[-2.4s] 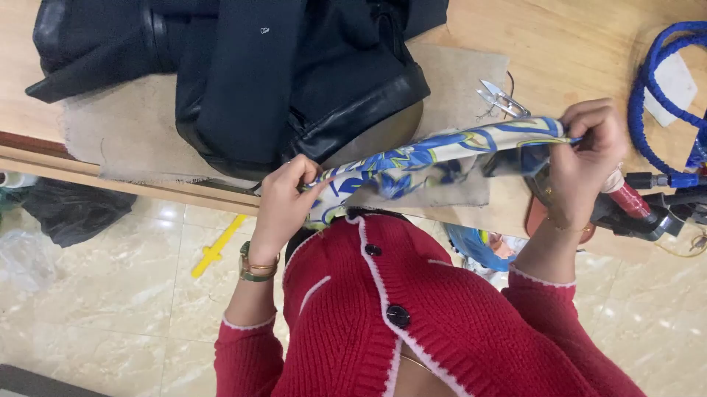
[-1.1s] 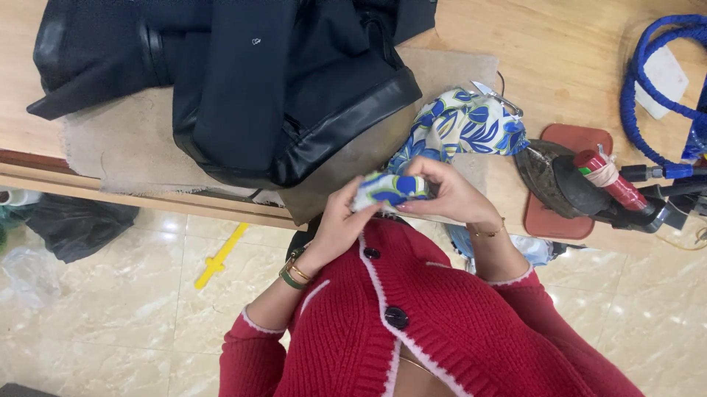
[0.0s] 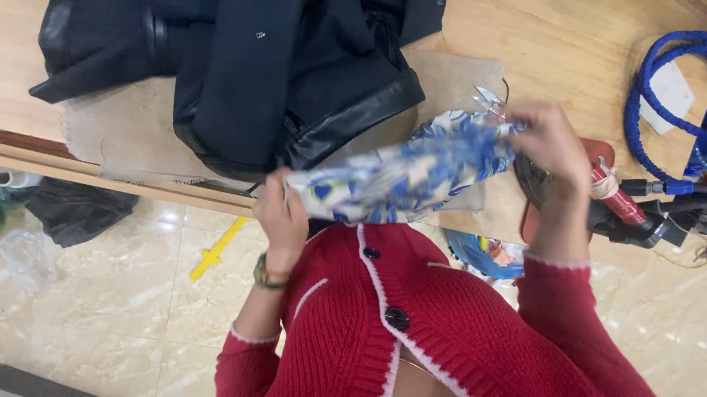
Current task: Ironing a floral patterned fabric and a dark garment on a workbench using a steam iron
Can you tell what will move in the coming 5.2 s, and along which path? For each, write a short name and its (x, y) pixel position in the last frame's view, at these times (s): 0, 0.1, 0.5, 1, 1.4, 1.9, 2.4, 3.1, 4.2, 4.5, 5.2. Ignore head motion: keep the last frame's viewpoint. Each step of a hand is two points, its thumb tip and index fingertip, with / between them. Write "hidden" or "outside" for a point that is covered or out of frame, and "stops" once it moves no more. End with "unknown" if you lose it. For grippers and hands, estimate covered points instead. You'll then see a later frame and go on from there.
blue and white floral cloth: (407, 174) (399, 152) (386, 129) (388, 134) (381, 144) stops
steam iron with red handle: (591, 196) (591, 196) (591, 196) (591, 196) (579, 190) (411, 114) (333, 96) (293, 106) (286, 125) stops
left hand: (287, 186)/(290, 174) (282, 161)/(284, 156) (327, 156)/(334, 134) (383, 153)/(368, 111) (387, 147)/(374, 104) (350, 146)/(319, 107) (294, 152)/(279, 130) (125, 177)/(108, 171) (134, 188)/(131, 178) (135, 186)/(131, 178) (127, 185)/(122, 175)
right hand: (501, 141)/(482, 124) (479, 71)/(477, 78) (351, 157)/(335, 116) (536, 161)/(582, 120) (564, 191)/(599, 168) (406, 127)/(421, 96) (351, 133)/(372, 105) (350, 136)/(367, 105) (356, 132)/(373, 97) stops

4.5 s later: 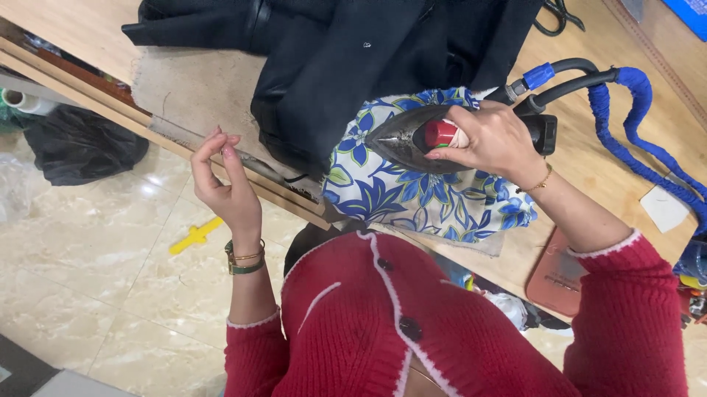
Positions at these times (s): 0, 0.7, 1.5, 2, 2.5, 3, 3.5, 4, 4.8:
blue and white floral cloth: (423, 174) (423, 174) (423, 174) (423, 174) (423, 174) (423, 174) (423, 174) (423, 174) (452, 159)
steam iron with red handle: (446, 136) (447, 136) (463, 120) (453, 135) (444, 142) (462, 117) (458, 136) (494, 145) (602, 263)
left hand: (226, 146)/(225, 138) (218, 143)/(218, 132) (247, 130)/(248, 118) (249, 131)/(251, 121) (253, 125)/(256, 117) (231, 146)/(231, 139) (282, 142)/(285, 133) (366, 181)/(369, 176) (417, 196)/(415, 195)
right hand: (431, 156)/(453, 129) (431, 157)/(453, 129) (445, 131)/(470, 106) (423, 155)/(448, 132) (416, 163)/(441, 141) (429, 107)/(466, 85) (437, 152)/(462, 130) (476, 137)/(503, 122) (618, 244)/(623, 253)

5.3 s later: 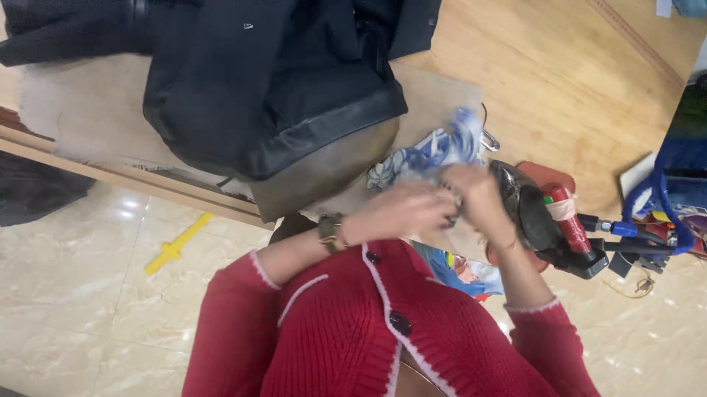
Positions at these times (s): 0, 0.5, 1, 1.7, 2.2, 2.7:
blue and white floral cloth: (433, 154) (452, 103) stops
dark jacket with leather trim: (260, 72) (260, 72) (249, 63) (234, 25) (236, 23) (238, 19)
left hand: (450, 212)/(457, 208) (324, 163)/(313, 120) (258, 169)/(273, 153) (170, 76)/(178, 70) (177, 72)/(186, 74) (164, 27)/(170, 29)
right hand: (440, 185)/(436, 176) (326, 156)/(325, 107) (391, 131)/(382, 98) (392, 30)/(380, 32) outside/(370, 21) (356, 8)/(358, 5)

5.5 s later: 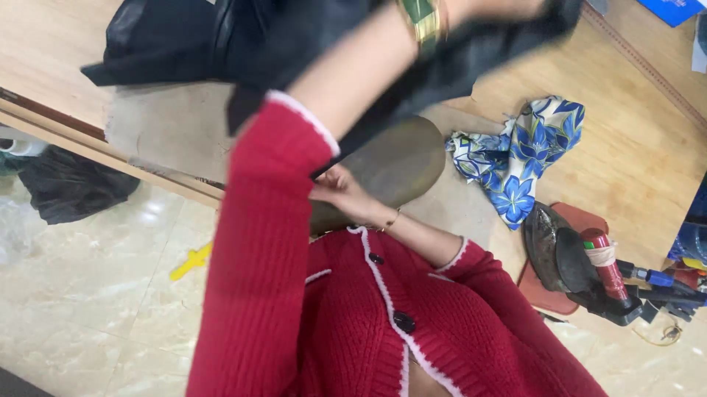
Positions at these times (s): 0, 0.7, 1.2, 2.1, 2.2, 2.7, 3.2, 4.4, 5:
dark jacket with leather trim: (353, 55) (368, 106) (364, 113) (365, 112) (374, 110) (393, 102) (403, 89) (389, 98) (385, 111)
right hand: (304, 191)/(303, 173) (408, 188)/(407, 195) (393, 174)/(384, 153) (411, 120)/(431, 116) (447, 77)/(452, 55) (449, 104)/(458, 90) (428, 114)/(425, 88) (360, 72)/(373, 59) (398, 158)/(391, 143)

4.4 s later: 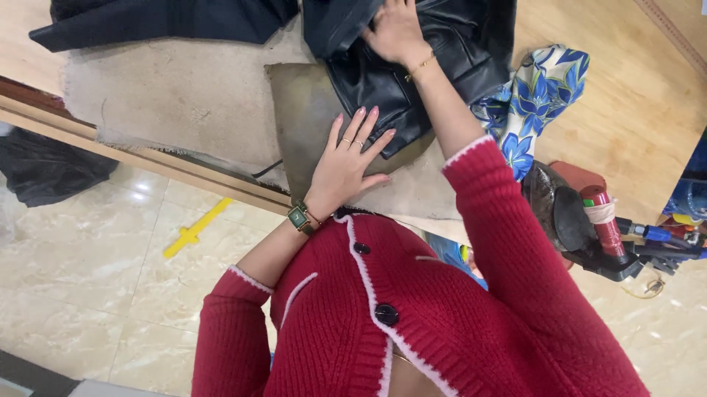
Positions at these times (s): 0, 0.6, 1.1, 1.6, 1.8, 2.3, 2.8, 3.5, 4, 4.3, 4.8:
blue and white floral cloth: (532, 105) (532, 105) (532, 105) (532, 105) (532, 105) (508, 115) (552, 128) (413, 159) (414, 164) (420, 170) (447, 200)
dark jacket with leather trim: (392, 50) (389, 64) (392, 62) (389, 65) (388, 64) (387, 63) (382, 58) (379, 58) (379, 58) (388, 63) (388, 63)
left hand: (392, 179)/(395, 129) (391, 169)/(384, 130) (404, 108)/(421, 91) (376, 135)/(400, 70) (373, 132)/(396, 104) (374, 130)/(392, 92) (371, 139)/(387, 90) (364, 132)/(387, 91) (367, 130)/(387, 92) (388, 161)/(380, 139) (366, 206)/(368, 197)
right hand: (358, 22)/(373, 6) (403, 117)/(395, 101) (402, 106)/(407, 82) (422, 81)/(418, 61) (428, 78)/(422, 57) (528, 76)/(549, 74) (635, 107)/(656, 102) (440, 111)/(435, 102) (392, 125)/(397, 93) (401, 151)/(415, 157) (509, 198)/(506, 182)

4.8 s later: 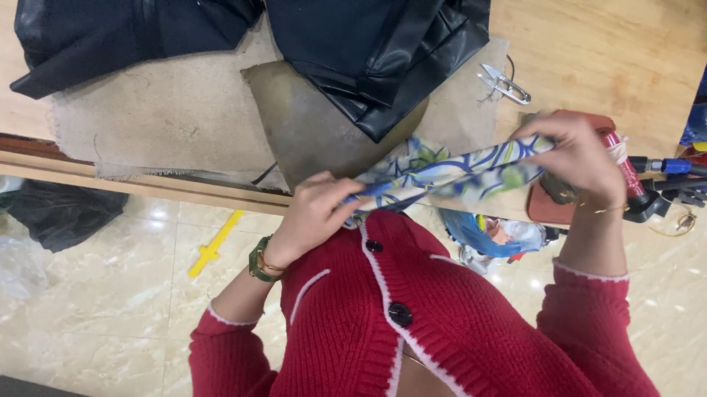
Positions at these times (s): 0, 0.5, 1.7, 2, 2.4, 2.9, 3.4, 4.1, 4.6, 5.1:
blue and white floral cloth: (442, 176) (389, 169) (386, 126) (389, 123) (399, 127) stops
steam iron with red handle: (599, 176) (599, 176) (599, 176) (599, 176) (599, 176) (599, 176) (599, 176) (583, 173) (497, 136) (432, 95)
dark jacket with leather trim: (365, 46) (365, 44) (357, 31) (359, 29) (364, 35) (353, 17) (355, 22) (352, 29) (354, 35) (352, 35)
left hand: (364, 197)/(364, 188) (363, 64)/(356, 62) (343, 44)/outside (338, 69)/(333, 42) (393, 155)/(379, 112) (393, 156)/(382, 106) (390, 151)/(380, 107) (366, 132)/(351, 85) (364, 139)/(344, 97) (338, 136)/(322, 99)
right hand: (508, 161)/(503, 146) (456, 167)/(444, 149) (389, 105)/(379, 92) (376, 97)/(363, 72) (370, 57)/(364, 40) (300, 17)/outside (383, 101)/(371, 66) (580, 153)/(604, 131) (494, 115)/(508, 97) (416, 116)/(437, 80)

